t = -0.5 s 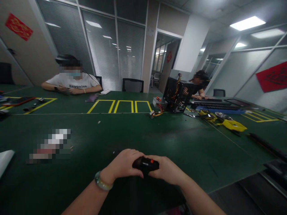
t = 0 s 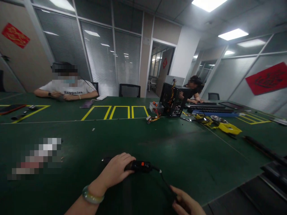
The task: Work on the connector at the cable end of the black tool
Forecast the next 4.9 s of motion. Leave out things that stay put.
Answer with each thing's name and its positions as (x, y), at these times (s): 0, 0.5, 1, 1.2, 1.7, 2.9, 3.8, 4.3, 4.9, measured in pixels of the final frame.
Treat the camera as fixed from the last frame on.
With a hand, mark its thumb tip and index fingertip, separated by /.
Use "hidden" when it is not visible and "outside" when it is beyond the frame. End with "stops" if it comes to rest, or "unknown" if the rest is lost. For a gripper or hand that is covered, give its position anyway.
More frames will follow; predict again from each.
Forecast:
black corded electric screwdriver: (126, 164) (126, 164) (112, 160) (111, 159) (113, 157) (112, 158) (112, 160) stops
left hand: (133, 171)/(136, 162) (133, 171)/(137, 159) (122, 161)/(125, 150) (124, 160)/(126, 147) (129, 157)/(131, 146) (137, 155)/(138, 152) (138, 161)/(138, 159) stops

